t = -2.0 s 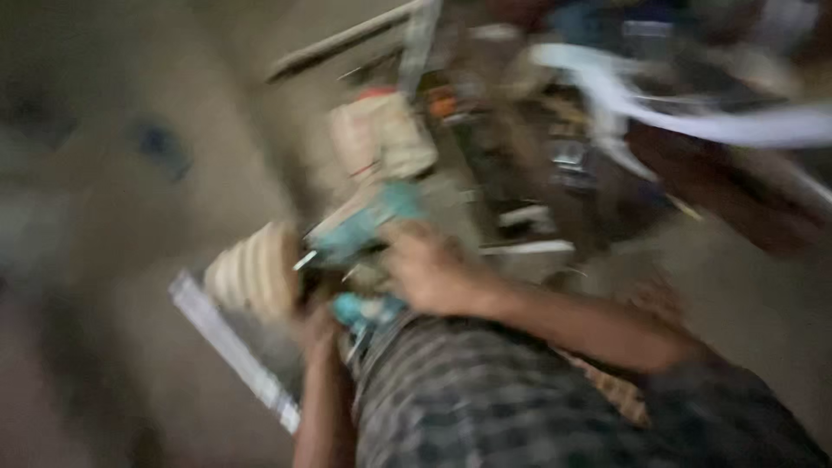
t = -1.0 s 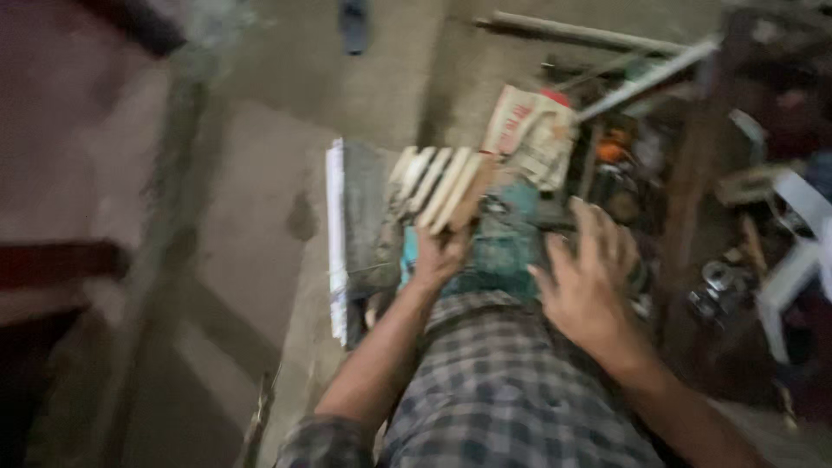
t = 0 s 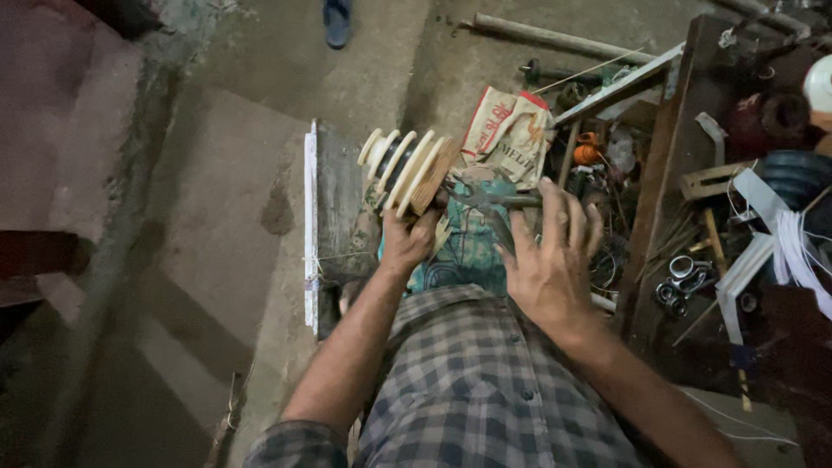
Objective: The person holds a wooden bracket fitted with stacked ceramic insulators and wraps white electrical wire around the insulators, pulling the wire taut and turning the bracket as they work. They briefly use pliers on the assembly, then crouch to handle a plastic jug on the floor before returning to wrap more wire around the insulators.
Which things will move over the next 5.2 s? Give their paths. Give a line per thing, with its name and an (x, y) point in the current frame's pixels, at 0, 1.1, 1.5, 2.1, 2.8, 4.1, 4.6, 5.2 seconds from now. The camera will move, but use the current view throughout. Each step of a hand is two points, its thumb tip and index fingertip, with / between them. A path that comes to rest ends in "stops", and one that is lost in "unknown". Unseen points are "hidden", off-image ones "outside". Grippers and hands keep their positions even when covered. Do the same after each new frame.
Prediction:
wooden bracket with stacked cream insulators: (422, 179) (431, 174) (425, 174) (429, 176) (434, 175) (443, 190) (427, 194) (377, 219)
metal pliers: (487, 208) (486, 204) (474, 224) (489, 210) (492, 219) (500, 231) (489, 247) (634, 301)
left hand: (441, 202)/(439, 191) (443, 208)/(440, 184) (438, 204)/(438, 181) (439, 211)/(441, 182) (441, 208)/(444, 184) (443, 222)/(449, 209) (432, 224)/(436, 207) (356, 215)/(327, 189)
right hand: (501, 253)/(516, 215) (505, 245)/(512, 212) (481, 270)/(483, 236) (504, 253)/(510, 220) (492, 262)/(505, 226) (497, 271)/(518, 252) (486, 286)/(488, 265) (641, 298)/(651, 313)

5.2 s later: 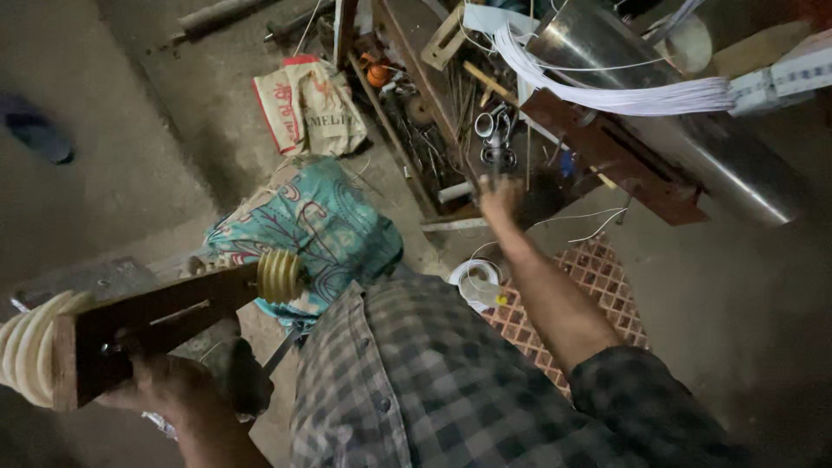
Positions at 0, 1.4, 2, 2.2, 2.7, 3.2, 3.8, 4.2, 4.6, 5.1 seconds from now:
wooden bracket with stacked cream insulators: (162, 319) (65, 400) (107, 368) (223, 316) (261, 370) (282, 365) (292, 364) (290, 240) (322, 216) (323, 204)
metal pliers: (473, 175) hidden hidden hidden (535, 151) stops
left hand: (125, 341)/(71, 343) outside outside (40, 341)/(134, 290) outside/(174, 340) (98, 455)/(224, 297) (157, 451)/(234, 309) (198, 249)/(226, 209) (282, 209)/(238, 161) (304, 175)/(298, 164)
right hand: (476, 167)/(495, 171) (287, 282)/(220, 199) (298, 298)/(223, 217) (272, 283)/(211, 256) (269, 245)/(259, 272) (294, 314)/(242, 280) (315, 323)/(250, 269) (280, 268)/(257, 222) (280, 245)/(257, 181) (368, 233)/(374, 194)

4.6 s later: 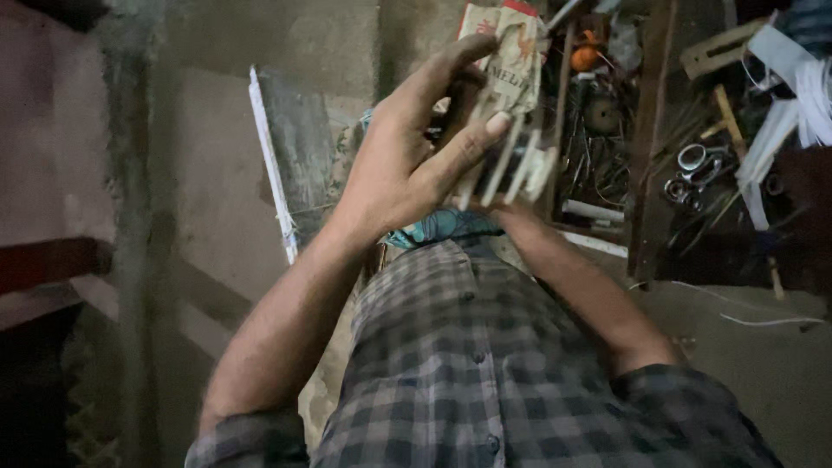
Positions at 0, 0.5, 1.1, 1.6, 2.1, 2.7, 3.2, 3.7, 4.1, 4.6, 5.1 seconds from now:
wooden bracket with stacked cream insulators: (491, 162) (487, 153) (580, 205) (560, 214) (521, 201) (511, 213) (503, 185) (499, 154) (508, 167) (524, 209) (809, 377)
white electrical wire strand: (741, 309) (741, 309) (741, 309) (759, 351) (822, 399) (557, 175) (538, 154) (553, 154) (478, 112) (539, 169) (806, 282)
left hand: (492, 131)/(478, 63) (519, 112)/(516, 100) (565, 156)/(553, 140) (541, 173)/(529, 161) (503, 155)/(494, 145) (530, 185)/(553, 141) (525, 134)/(536, 129) (499, 109)/(520, 87) (523, 130)/(539, 92) (502, 192)/(523, 168) outside
right hand: (424, 167)/(442, 98) (493, 205)/(522, 173) (758, 350)/(777, 350) (766, 341)/(765, 335) (766, 398)/(769, 384) (562, 193)/(561, 169) (553, 182)/(551, 171) (560, 185)/(559, 177) (547, 157)/(545, 130) (538, 186)/(538, 173) (764, 317)/(768, 287)

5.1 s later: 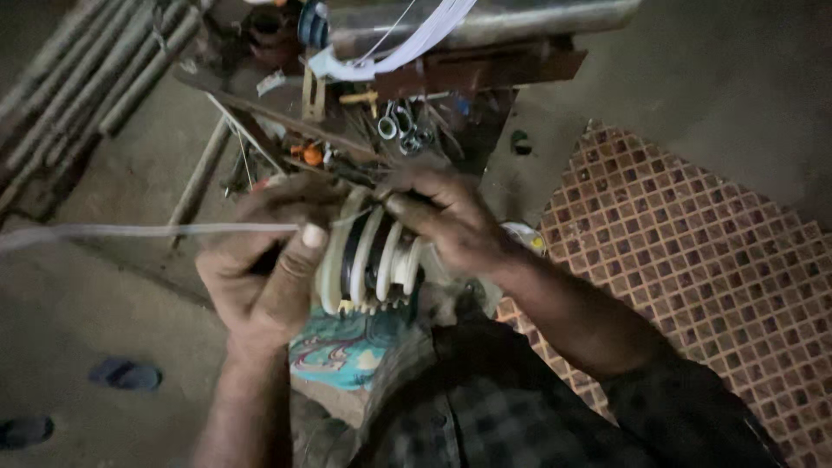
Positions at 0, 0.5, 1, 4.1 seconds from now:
wooden bracket with stacked cream insulators: (364, 256) (548, 14) outside (533, 77)
white electrical wire strand: (318, 226) outside outside (663, 0)
left hand: (317, 230)/(324, 218) outside outside outside
right hand: (398, 208)/(380, 198) (547, 120)/(537, 103) (576, 107)/(567, 95) (514, 229)/(517, 217)

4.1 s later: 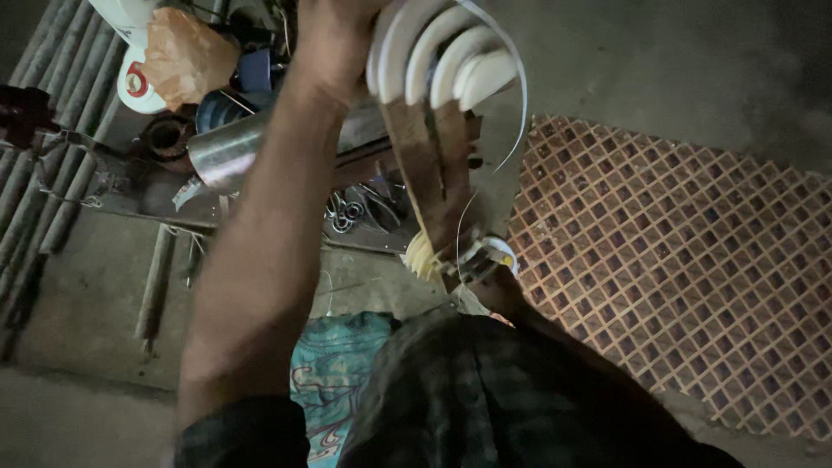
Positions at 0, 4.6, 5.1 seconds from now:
wooden bracket with stacked cream insulators: (433, 156) (366, 174) hidden
right hand: (467, 284)/(467, 270) (397, 302)/(379, 290) (393, 277)/(389, 265)

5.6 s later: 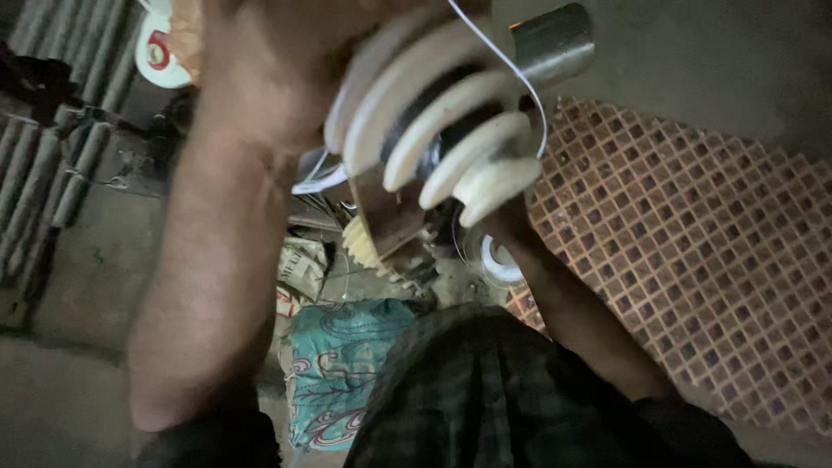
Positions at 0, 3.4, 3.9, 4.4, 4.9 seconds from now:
wooden bracket with stacked cream insulators: hidden hidden (467, 133) (457, 143) (478, 165)
right hand: (465, 179)/(469, 164) (461, 225)/(477, 202) (443, 244)/(457, 212) (446, 242)/(455, 215) (624, 149)/(628, 137)

